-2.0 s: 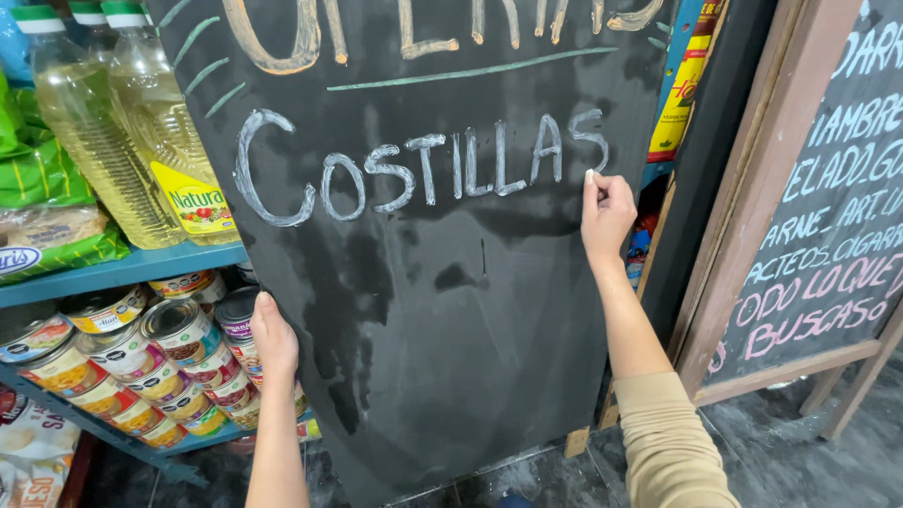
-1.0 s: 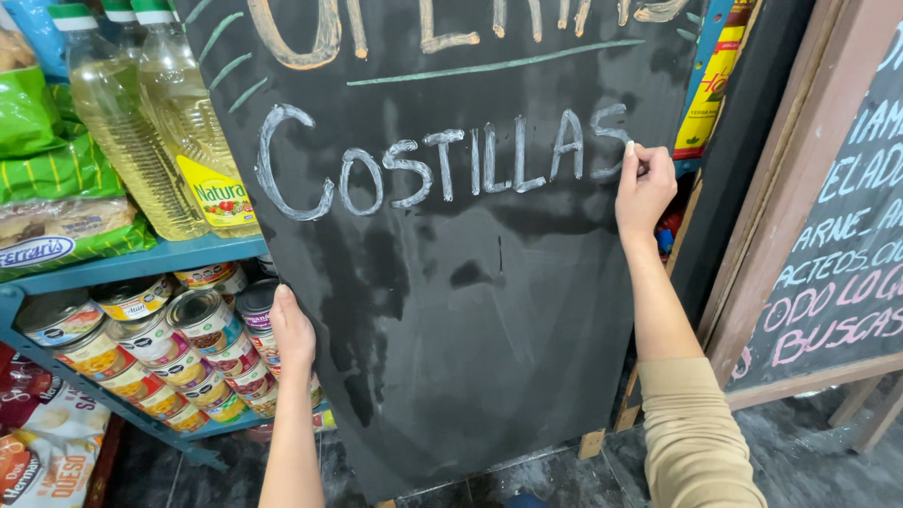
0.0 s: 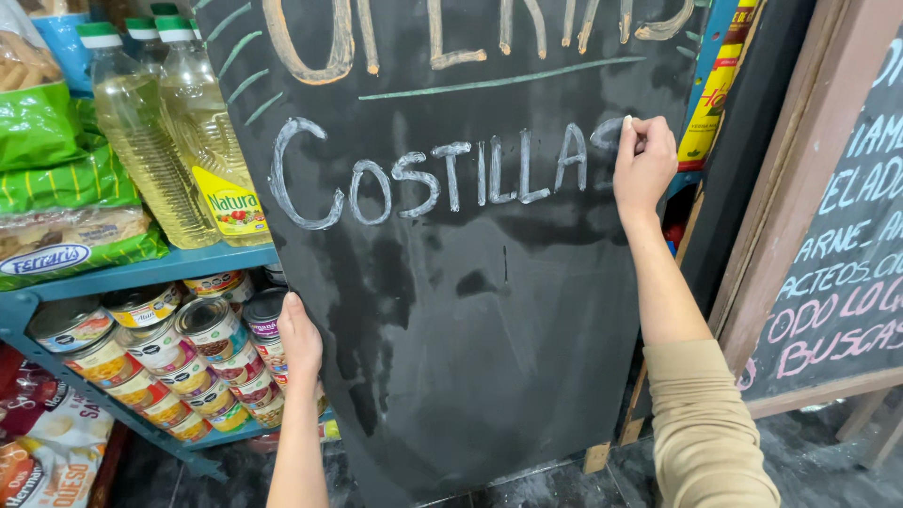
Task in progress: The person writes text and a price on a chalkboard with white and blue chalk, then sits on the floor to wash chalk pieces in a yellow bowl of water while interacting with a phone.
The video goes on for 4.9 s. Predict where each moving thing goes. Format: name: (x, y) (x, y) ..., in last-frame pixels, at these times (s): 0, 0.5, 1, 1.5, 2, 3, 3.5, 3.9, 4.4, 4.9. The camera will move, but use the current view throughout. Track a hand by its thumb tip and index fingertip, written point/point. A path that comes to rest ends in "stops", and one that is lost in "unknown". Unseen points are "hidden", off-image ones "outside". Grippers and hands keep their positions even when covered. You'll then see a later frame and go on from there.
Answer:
white chalk piece: (628, 120) (604, 148) (625, 177) (581, 163) (561, 149) (509, 268) (301, 505) outside hidden hidden
left hand: (286, 295)/(314, 297) (287, 296)/(314, 295) (286, 295)/(314, 297) (286, 295)/(314, 296) (285, 294)/(311, 297) (270, 320)/(258, 308) outside outside outside outside
right hand: (633, 117)/(634, 132) (605, 150)/(610, 162) (627, 178)/(629, 189) (581, 166)/(584, 171) (557, 151)/(566, 161) (514, 273)/(520, 262) outside/(311, 496) outside outside outside

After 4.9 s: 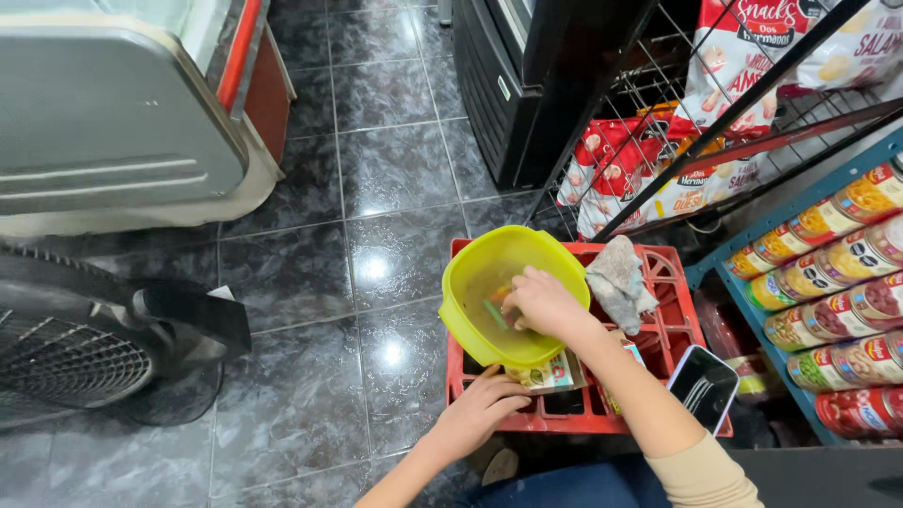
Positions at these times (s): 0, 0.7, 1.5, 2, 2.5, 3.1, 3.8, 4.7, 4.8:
left hand: (510, 411)/(528, 407) (516, 421)/(527, 412) (516, 420)/(525, 410) (523, 425)/(534, 408) (522, 421)/(529, 410) (524, 425)/(529, 388) (540, 428)/(537, 375) (531, 427)/(528, 374) (531, 427)/(526, 372)
right hand: (521, 337)/(512, 327) (513, 328)/(513, 321) (514, 318)/(509, 308) (505, 322)/(516, 320) (522, 319)/(517, 313) (519, 327)/(510, 320) (527, 337)/(521, 333) (527, 343)/(516, 323) (521, 342)/(514, 323)

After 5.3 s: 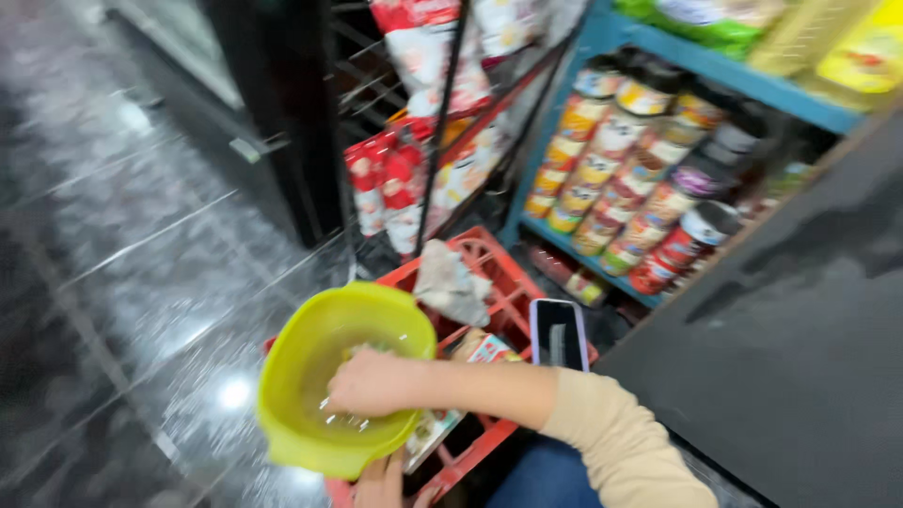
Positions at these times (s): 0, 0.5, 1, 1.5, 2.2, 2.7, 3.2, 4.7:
short green chalk piece: hidden hidden (356, 404) (354, 373) (387, 359) hidden hidden (374, 405)
left hand: (435, 495)/(408, 426) (494, 445)/(475, 386) (442, 506)/(414, 465) (428, 505)/(406, 466) (440, 487)/(402, 442) unknown
right hand: (349, 413)/(346, 420) (367, 412)/(361, 408) (367, 415)/(361, 398) (363, 382)/(354, 367) (395, 371)/(383, 359) (383, 376)/(377, 368) (391, 383)/(374, 371) (387, 387)/(377, 374)

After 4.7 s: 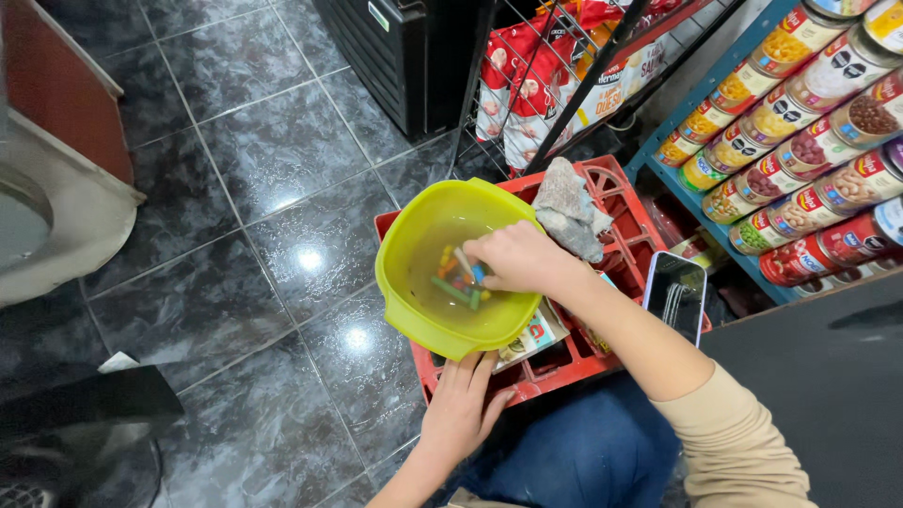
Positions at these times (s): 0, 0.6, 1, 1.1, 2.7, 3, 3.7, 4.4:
blue chalk piece: (478, 274) (477, 277) (476, 279) (469, 283) hidden hidden outside outside
smartphone in lilac case: (674, 299) (674, 299) (674, 299) (674, 299) (674, 299) (667, 306) (641, 420) (669, 384)
left hand: (513, 399)/(497, 357) (513, 400)/(496, 355) (510, 400)/(495, 361) (510, 399)/(496, 362) (760, 421)/(728, 336) (707, 321)/(713, 247) (665, 422)/(658, 364) (697, 419)/(723, 383)
right hand: (489, 286)/(484, 271) (491, 284)/(496, 279) (473, 295)/(469, 283) (466, 302)/(465, 289) unknown

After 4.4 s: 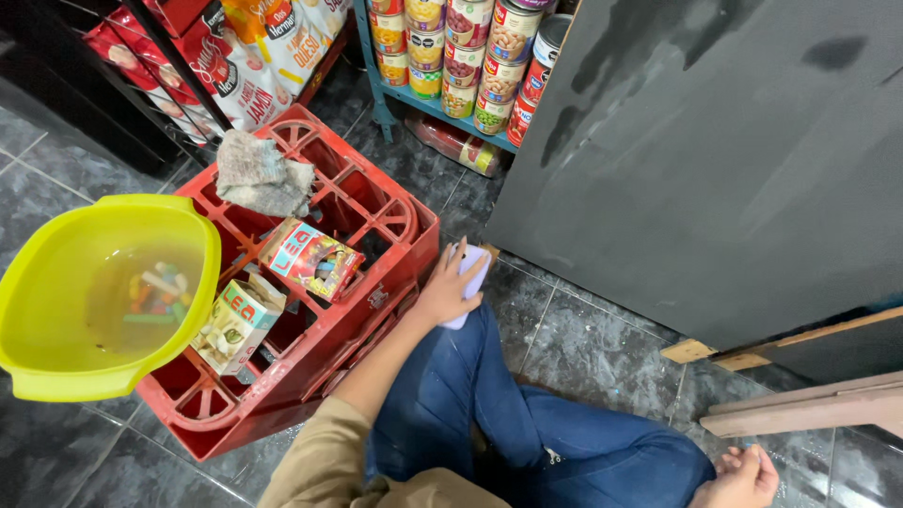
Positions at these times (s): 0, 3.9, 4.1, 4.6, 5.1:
blue chalk piece: (746, 444) (735, 401) (723, 249) outside outside
smartphone in lilac case: (463, 285) (340, 221) stops
left hand: (487, 303)/(492, 261) (545, 120)/(526, 101) (516, 142)/(520, 132) (514, 170)/(525, 179) (512, 174)/(519, 194)
right hand: (758, 454)/(760, 458) (729, 400)/(741, 400) (719, 260)/(741, 248) outside outside

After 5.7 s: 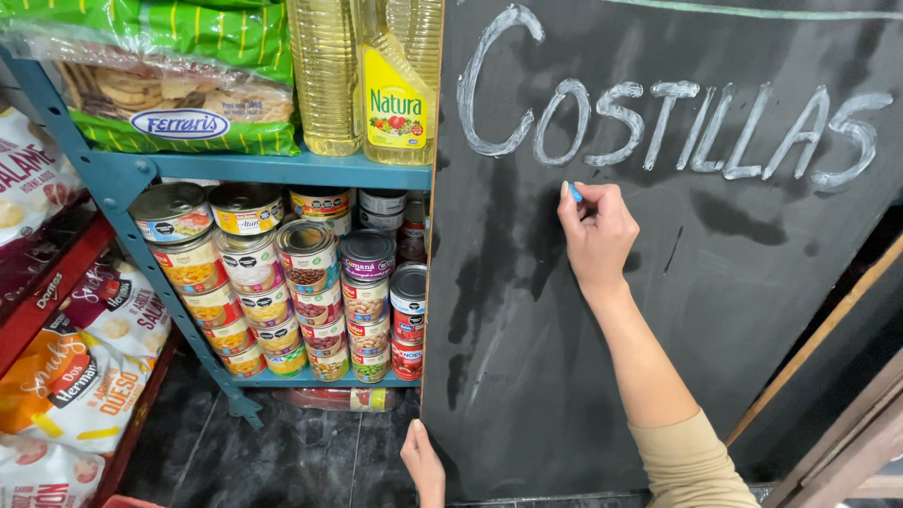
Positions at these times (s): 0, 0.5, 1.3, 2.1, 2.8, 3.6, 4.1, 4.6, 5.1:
blue chalk piece: (574, 192) (538, 192) (566, 249) (504, 277) (538, 206) (578, 270) (604, 193) (603, 194) (660, 188)
right hand: (571, 197)/(582, 204) (537, 196)/(545, 208) (565, 251)/(571, 264) (509, 278)/(516, 287) (540, 217)/(556, 238) (581, 280)/(584, 280) (601, 197)/(610, 206) (600, 195)/(610, 210) (656, 189)/(670, 212)

